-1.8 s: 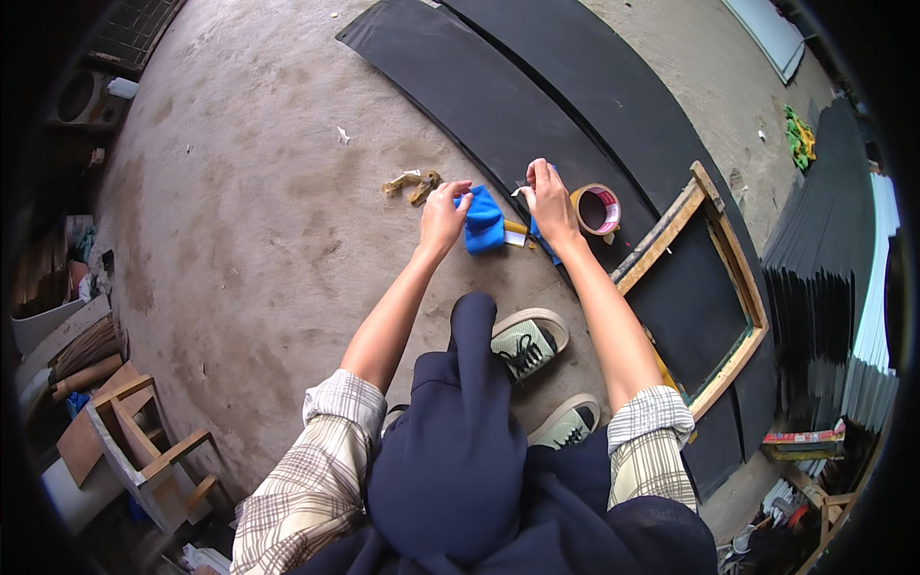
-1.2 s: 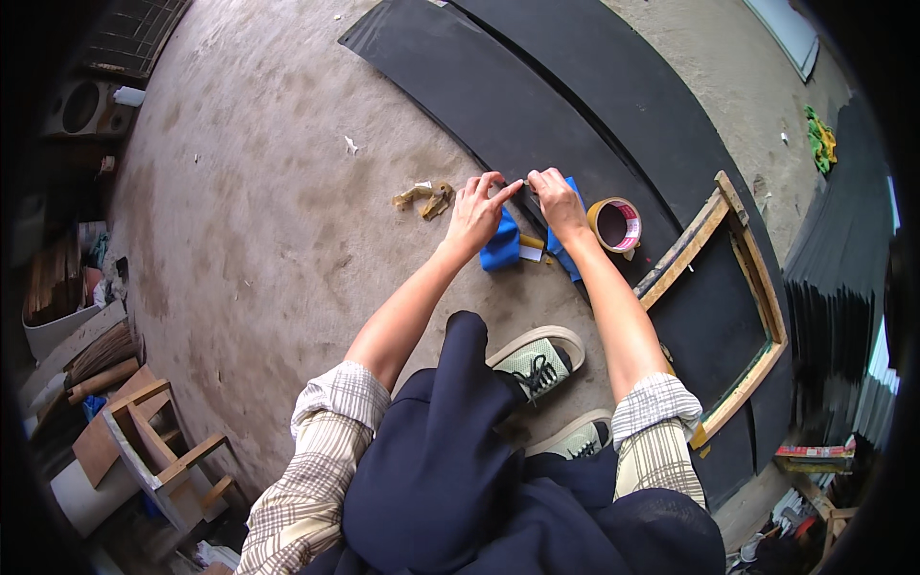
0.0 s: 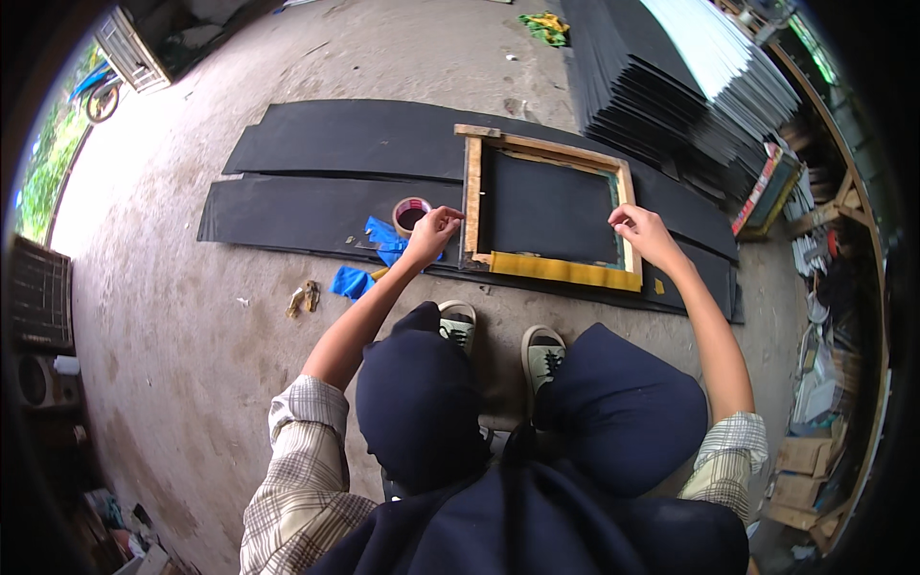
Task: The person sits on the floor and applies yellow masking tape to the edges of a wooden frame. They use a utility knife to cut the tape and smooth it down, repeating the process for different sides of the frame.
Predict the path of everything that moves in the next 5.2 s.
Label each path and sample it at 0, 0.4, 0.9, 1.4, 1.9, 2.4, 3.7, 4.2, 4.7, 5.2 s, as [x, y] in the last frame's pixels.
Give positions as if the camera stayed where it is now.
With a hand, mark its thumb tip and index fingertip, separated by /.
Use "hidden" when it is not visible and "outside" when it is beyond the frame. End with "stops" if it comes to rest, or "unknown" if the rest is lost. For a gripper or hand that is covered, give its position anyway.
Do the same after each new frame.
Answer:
long strip of yellow tape: [565, 270] [565, 270] [579, 272] [602, 250] [612, 230] [586, 225] [556, 258] [555, 262] stops
left hand: [455, 220]/[457, 216] [477, 250]/[472, 243] [488, 261]/[480, 256] [494, 240]/[489, 233] [488, 218]/[482, 219] [479, 214]/[472, 214] [472, 253]/[469, 248] stops
right hand: [616, 226]/[613, 221] [651, 296]/[649, 293] [628, 292]/[634, 293] [665, 276]/[663, 275] [696, 251]/[694, 249] [665, 245]/[665, 246] [626, 275]/[632, 273] stops

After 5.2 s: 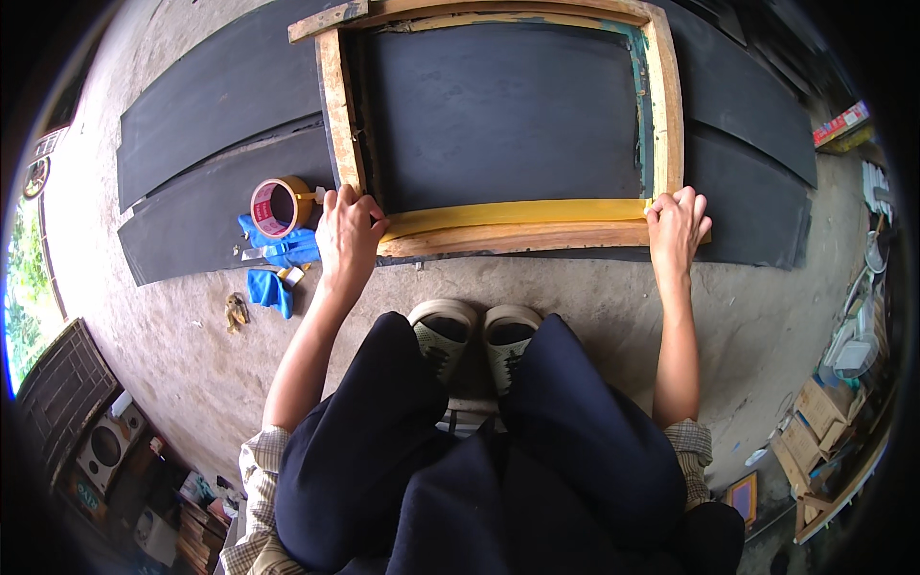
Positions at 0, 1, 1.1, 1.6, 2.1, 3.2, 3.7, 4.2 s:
left hand: [382, 225]/[375, 219] [384, 224]/[374, 220] [384, 225]/[375, 221] [386, 225]/[376, 218] [381, 228]/[364, 205] [499, 233]/[543, 215] [461, 233]/[504, 223] [588, 227]/[627, 216]
right hand: [654, 211]/[659, 209] [651, 211]/[658, 203] [652, 211]/[658, 203] [663, 193]/[663, 180] [665, 200]/[667, 184] [678, 247]/[684, 229] [678, 296]/[686, 277] [664, 269]/[677, 247]

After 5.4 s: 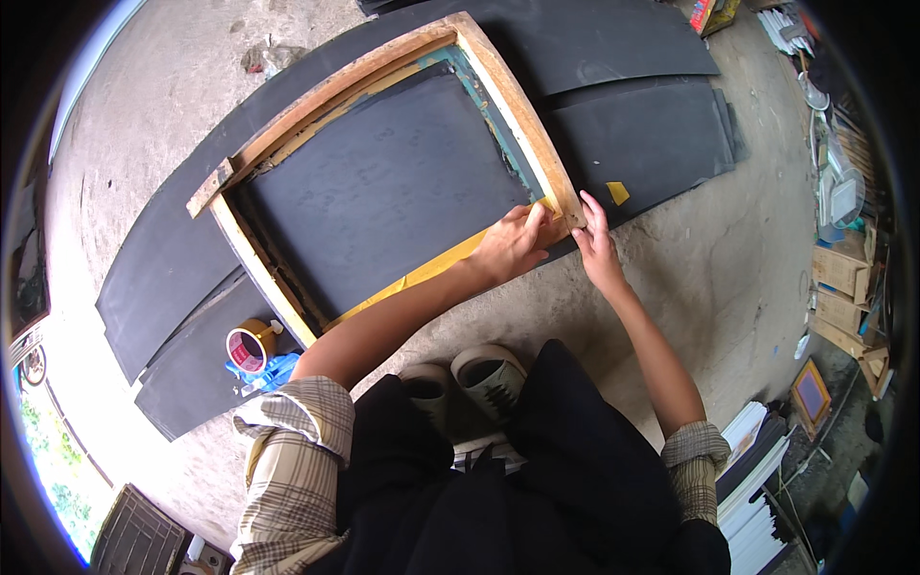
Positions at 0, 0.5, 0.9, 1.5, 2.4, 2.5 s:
left hand: [545, 257]/[545, 220] [420, 322]/[411, 286] [531, 270]/[533, 220] [527, 221]/[549, 207] [390, 290]/[385, 245] [390, 290]/[381, 244]
right hand: [575, 229]/[584, 192] [574, 226]/[587, 188] [572, 226]/[583, 188] [572, 228]/[582, 193] [484, 240]/[488, 207] [481, 243]/[482, 206]

